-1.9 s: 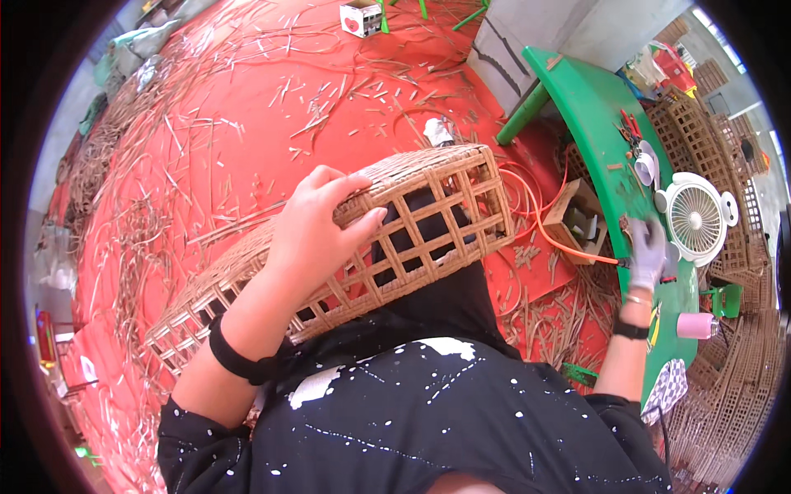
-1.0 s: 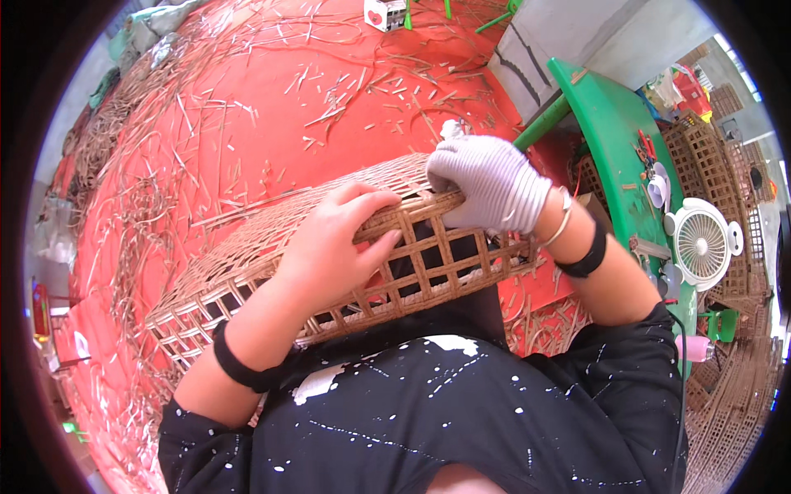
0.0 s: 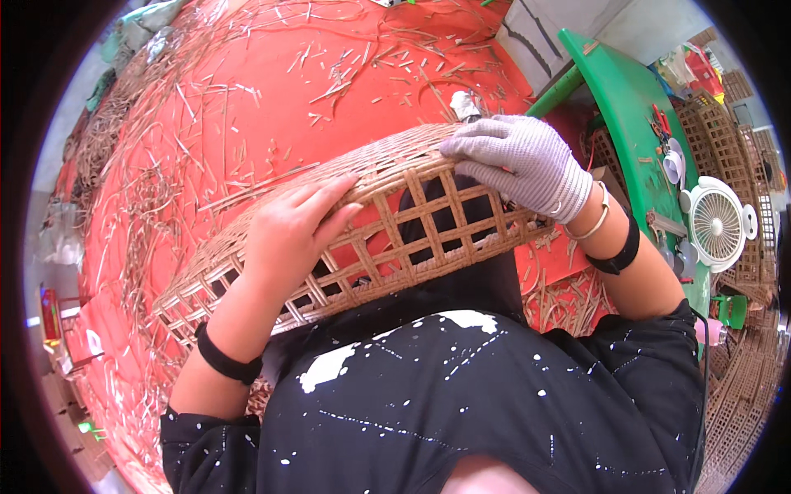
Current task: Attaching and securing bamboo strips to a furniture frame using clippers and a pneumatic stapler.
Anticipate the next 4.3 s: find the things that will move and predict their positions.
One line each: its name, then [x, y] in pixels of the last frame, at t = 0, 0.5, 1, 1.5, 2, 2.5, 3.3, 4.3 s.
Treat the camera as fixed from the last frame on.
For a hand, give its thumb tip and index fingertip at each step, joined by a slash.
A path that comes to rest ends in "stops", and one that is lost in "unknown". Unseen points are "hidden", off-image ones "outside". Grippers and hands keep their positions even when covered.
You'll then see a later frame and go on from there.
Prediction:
woven bamboo furniture frame: [365, 228] [323, 245] [284, 216] [273, 149] [285, 90] [308, 76] [291, 90] [268, 89]
left hand: [355, 205]/[354, 175] [330, 262]/[293, 199] [202, 249]/[189, 214] [190, 150]/[192, 138] [237, 124]/[220, 68] [216, 109]/[234, 54] [183, 190]/[178, 138] [208, 201]/[204, 204]
right hand: [468, 168]/[455, 148] [405, 262]/[369, 173] [388, 174]/[345, 99] [353, 78]/[337, 42] [324, 23]/outside [456, 113]/[481, 103] [437, 106]/[456, 100] outside

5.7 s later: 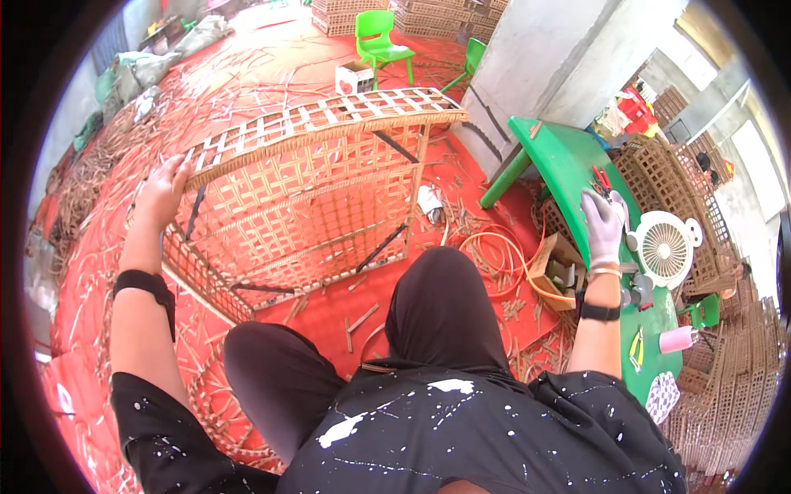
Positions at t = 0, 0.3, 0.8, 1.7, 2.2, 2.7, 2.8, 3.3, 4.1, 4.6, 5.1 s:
woven bamboo furniture frame: [309, 198] [298, 198] [312, 203] [323, 222] [322, 214] [339, 219] [344, 238] [318, 221] [285, 212] [269, 216] [286, 217]
long bamboo strips: hidden hidden hidden hidden hidden hidden hidden [487, 309] [487, 309] [449, 278] [436, 270]
left hand: [184, 172]/[179, 158] [167, 186]/[178, 167] [177, 233]/[172, 190] [196, 283]/[185, 235] [199, 286]/[188, 241] [220, 313]/[197, 266] [221, 331]/[194, 284] [179, 309]/[167, 269] [124, 284]/[116, 256] [97, 279]/[99, 256] unknown
right hand: [581, 197]/[581, 190] [537, 200]/[529, 197] [468, 168]/[447, 177] [568, 271]/[452, 329] unknown

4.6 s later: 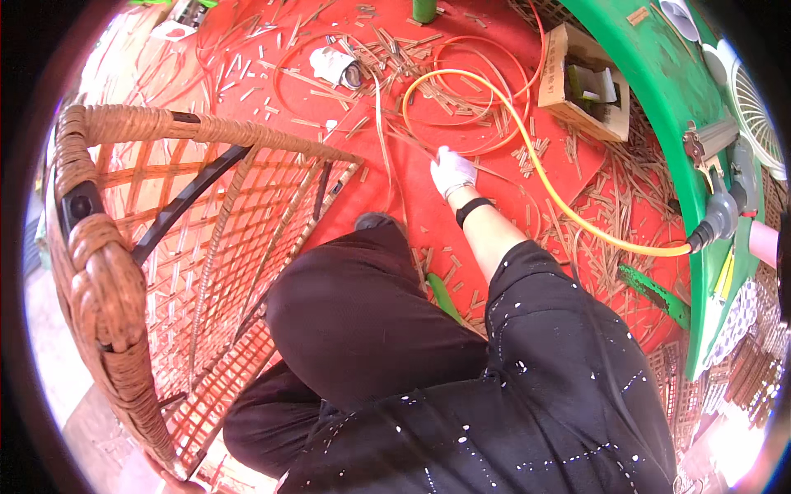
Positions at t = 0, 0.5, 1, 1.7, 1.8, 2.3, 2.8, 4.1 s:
woven bamboo furniture frame: [185, 259] [195, 251] [206, 243] [235, 312] stops
long bamboo strips: [435, 156] [410, 156] [430, 205] hidden hidden outside [262, 391] outside
right hand: [439, 165]/[443, 156] [416, 163]/[419, 162] [472, 271]/[479, 276] unknown

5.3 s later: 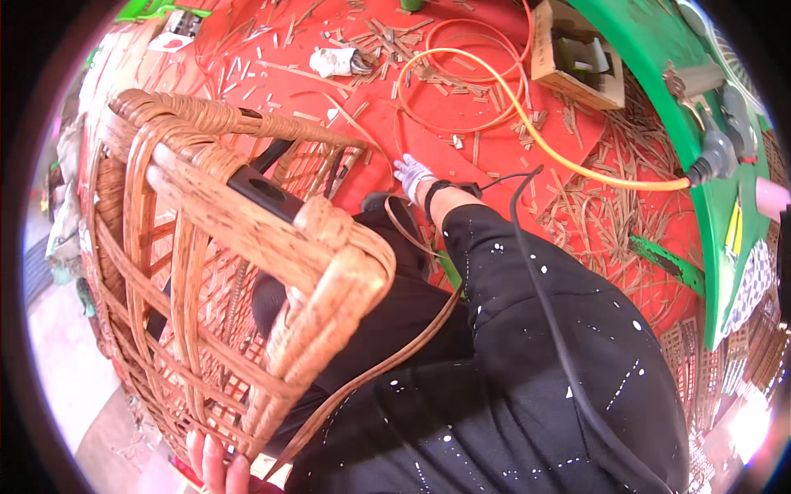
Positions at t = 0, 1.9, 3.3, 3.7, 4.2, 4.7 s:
woven bamboo furniture frame: [229, 259] [205, 328] stops
long bamboo strips: [389, 361] outside outside outside [336, 467] [326, 461]
left hand: [244, 488]/[220, 444] [191, 463]/[198, 411] outside outside [293, 439]/[304, 423] [237, 482]/[230, 464]

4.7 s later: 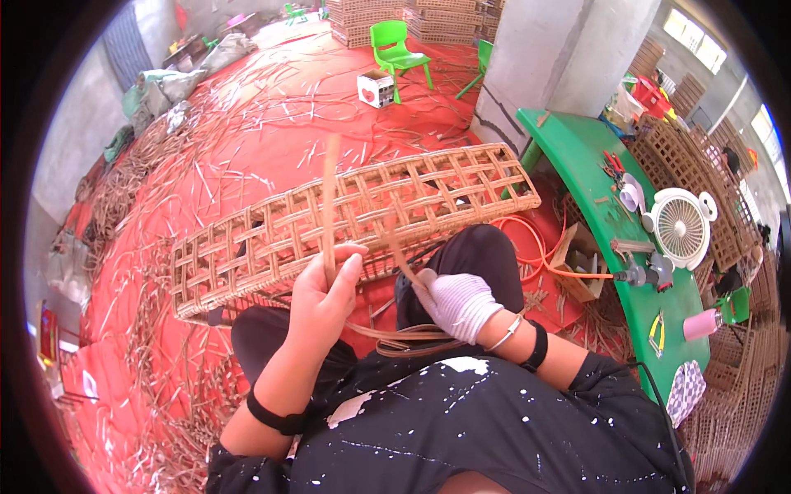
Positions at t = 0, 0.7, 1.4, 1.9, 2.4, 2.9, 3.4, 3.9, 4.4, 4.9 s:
woven bamboo furniture frame: [352, 225] [352, 225] [364, 229] [386, 242] [404, 274] [407, 271] [416, 273] [413, 285] [404, 283] [402, 282]
long bamboo strips: [389, 333] [383, 286] [390, 292] [397, 313] [386, 175] [393, 187] [395, 193] [451, 207] [438, 220] [432, 224]
left hand: [352, 260]/[361, 251] [373, 254]/[373, 269] [317, 172]/[325, 178] [365, 172]/[365, 184] [386, 190]/[383, 194] [401, 209]/[393, 206] [410, 193]/[402, 198] [445, 216]/[441, 229] [413, 216]/[404, 201] [415, 212]/[410, 203]
right hand: [418, 290]/[428, 286] [400, 297]/[389, 308] [422, 240]/[413, 248] [400, 219]/[388, 233] [433, 259]/[418, 251] [423, 281]/[412, 258] [436, 280]/[428, 266] [455, 254]/[446, 235] [448, 221]/[444, 247] [442, 228]/[440, 253]

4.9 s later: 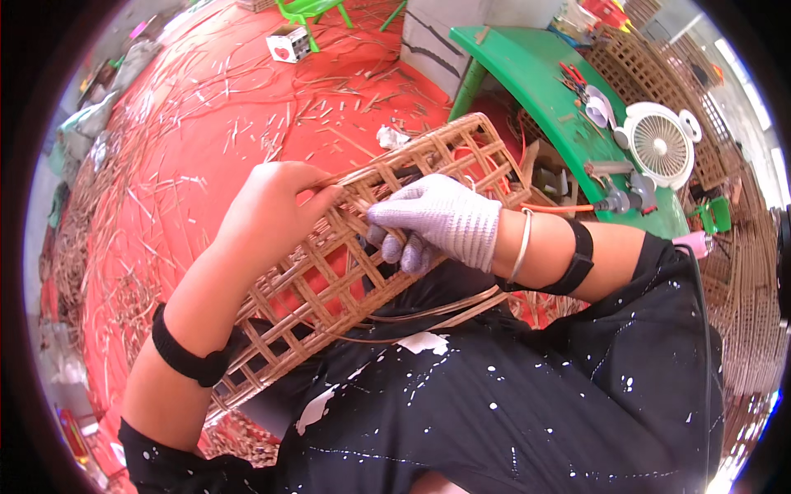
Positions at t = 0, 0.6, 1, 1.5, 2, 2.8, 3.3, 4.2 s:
woven bamboo furniture frame: [352, 259] [344, 258] [338, 258] [334, 260] [337, 263] [337, 265] [336, 267] [381, 246]
long bamboo strips: [358, 204] [337, 193] [333, 193] [333, 186] [335, 187] [329, 182] [331, 191] [328, 202]
left hand: [334, 194]/[327, 181] [311, 204]/[310, 194] [316, 206]/[318, 189] [317, 202]/[319, 185] [323, 202]/[328, 182] [321, 206]/[326, 187] [323, 208]/[327, 190] [306, 207]/[307, 196]
right hand: [371, 208]/[377, 238] [352, 213]/[358, 239] [350, 215]/[354, 237] [333, 210]/[333, 220] [351, 207]/[359, 215] [365, 216]/[365, 203] [364, 226]/[362, 213] [634, 180]/[628, 178]

